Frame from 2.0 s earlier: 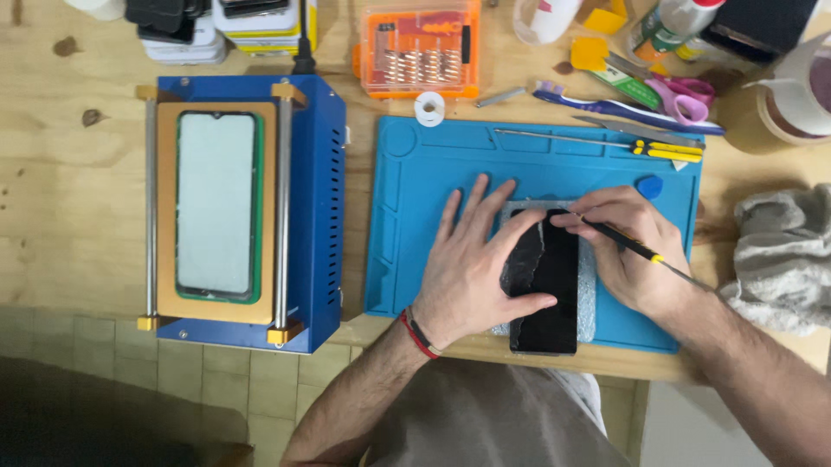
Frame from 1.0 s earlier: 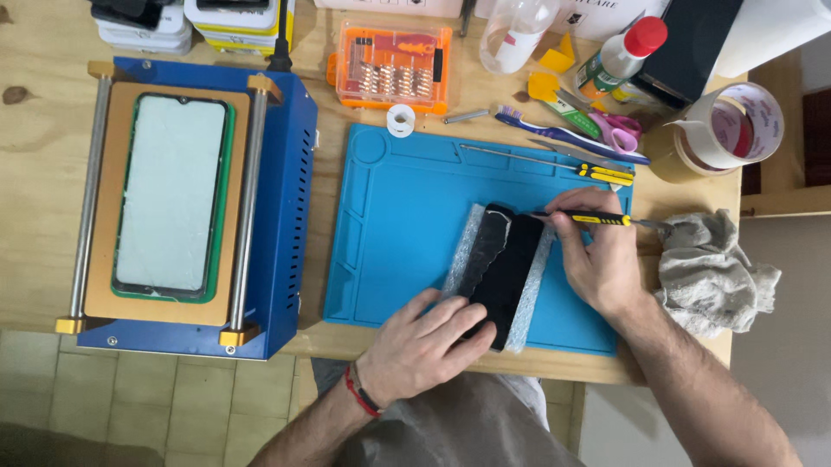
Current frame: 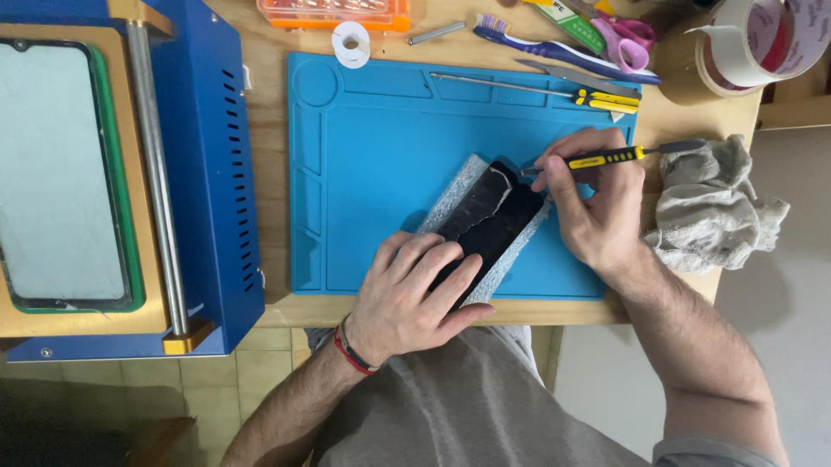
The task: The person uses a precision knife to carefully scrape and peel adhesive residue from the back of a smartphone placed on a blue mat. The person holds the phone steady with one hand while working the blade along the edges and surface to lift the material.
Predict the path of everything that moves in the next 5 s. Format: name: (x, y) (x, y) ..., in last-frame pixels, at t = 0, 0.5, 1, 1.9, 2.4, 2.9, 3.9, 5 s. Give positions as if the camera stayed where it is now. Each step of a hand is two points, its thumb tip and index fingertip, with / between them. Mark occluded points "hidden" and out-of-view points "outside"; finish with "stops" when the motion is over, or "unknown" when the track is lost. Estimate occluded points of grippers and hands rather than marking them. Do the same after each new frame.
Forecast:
black phone screen with adhesive residue: (478, 233) (475, 236) (465, 241) (460, 241) (456, 242) (453, 249) stops
yellow and black metal scraping tool: (606, 157) (609, 148) (591, 122) (583, 129) (566, 152) (563, 145) (562, 145) (554, 155)
small bubble wrap sheet: (478, 231) (477, 231) (468, 232) (464, 232) stops
left hand: (496, 310)/(480, 260) (497, 290)/(454, 207) (480, 270)/(450, 214) (471, 271)/(468, 206) (484, 274)/(460, 212) (483, 266)/(458, 214) stops
right hand: (552, 157)/(559, 156) (556, 149)/(563, 148) (540, 144)/(550, 136) (533, 144)/(543, 145) (512, 172)/(525, 161) (509, 167)/(522, 158) (508, 168)/(521, 158) (505, 180)/(513, 170)

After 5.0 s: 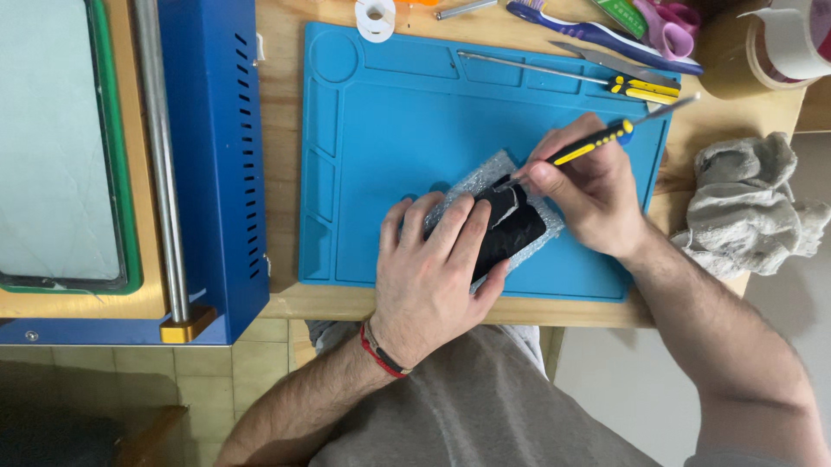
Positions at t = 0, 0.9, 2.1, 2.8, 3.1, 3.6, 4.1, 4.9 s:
yellow and black metal scraping tool: (592, 143) (579, 157) (582, 151) (585, 147) (578, 156) (585, 151) (587, 145) (600, 134)
right hand: (536, 168)/(545, 158) (521, 177)/(529, 167) (521, 174)/(528, 164) (527, 172)/(536, 158) (521, 180)/(529, 164) (528, 173)/(537, 163) (530, 168)/(538, 160) (543, 157)/(549, 150)

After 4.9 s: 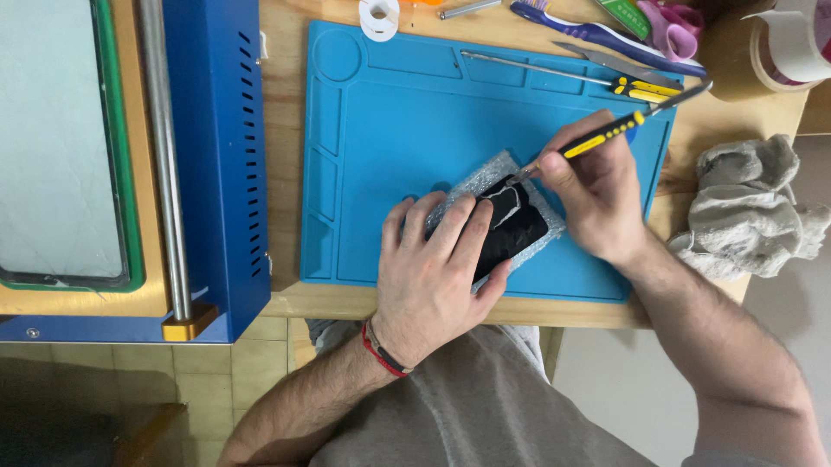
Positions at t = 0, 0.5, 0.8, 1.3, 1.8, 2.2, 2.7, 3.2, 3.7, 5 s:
yellow and black metal scraping tool: (602, 135) (600, 139) (595, 148) (605, 145) (608, 146) (612, 138) (606, 140) (608, 144) (603, 151) (607, 160)
right hand: (545, 157)/(551, 150) (541, 164)/(552, 152) (538, 168)/(544, 162) (546, 164)/(558, 156) (548, 166)/(560, 160) (554, 164)/(563, 160) (551, 166)/(559, 162) (551, 168)/(561, 165) (547, 174)/(559, 169) (547, 179)/(561, 176)

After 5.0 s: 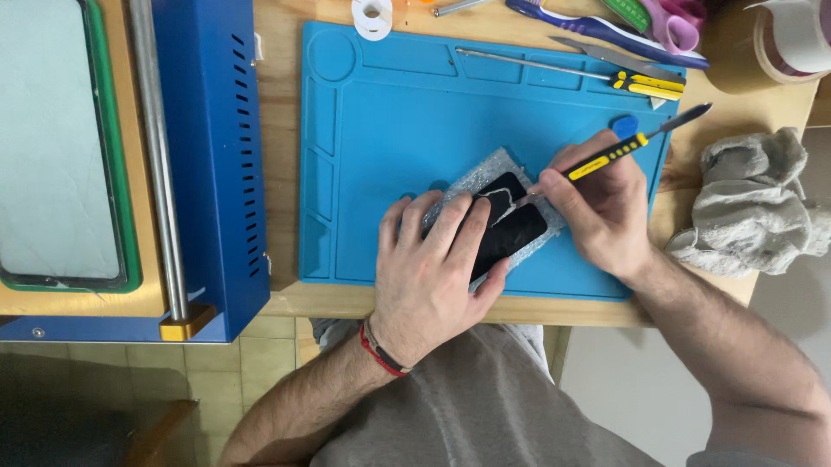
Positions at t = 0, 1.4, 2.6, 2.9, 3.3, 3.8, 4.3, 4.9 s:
black phone screen with adhesive residue: (475, 240) (478, 240) (476, 243) (474, 244) (475, 234) (511, 225) stops
yellow and black metal scraping tool: (605, 157) (597, 186) (562, 219) (561, 218) (569, 198) (595, 162) (624, 132) (622, 132)
small bubble wrap sheet: (483, 226) (483, 226) (481, 231) (480, 232) (485, 223) (520, 210) stops
left hand: (509, 257)/(482, 202) (510, 256)/(485, 201) (526, 287)/(469, 220) (477, 311)/(479, 227) (493, 304)/(483, 244) (550, 345)/(527, 249) (530, 279)/(506, 192) (529, 281)/(526, 190)
right hand: (545, 177)/(559, 174) (537, 197)/(543, 193) (525, 253)/(538, 218) (524, 246)/(533, 217) (527, 207)/(536, 191) (562, 157)/(562, 140) (570, 128)/(566, 114) (552, 136)/(568, 142)

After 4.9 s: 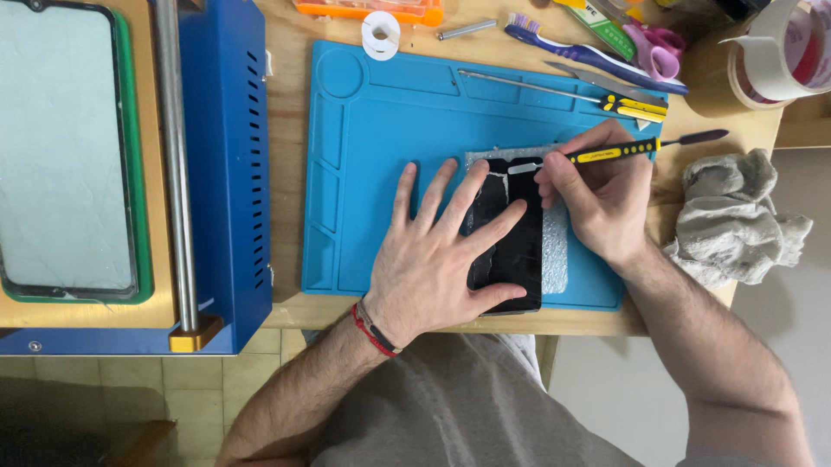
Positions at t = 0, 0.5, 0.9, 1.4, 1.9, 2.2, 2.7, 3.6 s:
yellow and black metal scraping tool: (613, 152) (613, 152) (595, 226) (606, 163) (618, 151) (607, 103) (555, 97) (559, 119)
left hand: (528, 291)/(525, 205) (513, 283)/(526, 203) stops
right hand: (548, 154)/(562, 160) (554, 160)/(562, 164) (541, 212)/(543, 210) (548, 159)/(562, 161) (559, 162)/(571, 161) (552, 131)/(547, 124) (513, 127)/(513, 137) (513, 150)/(510, 157)

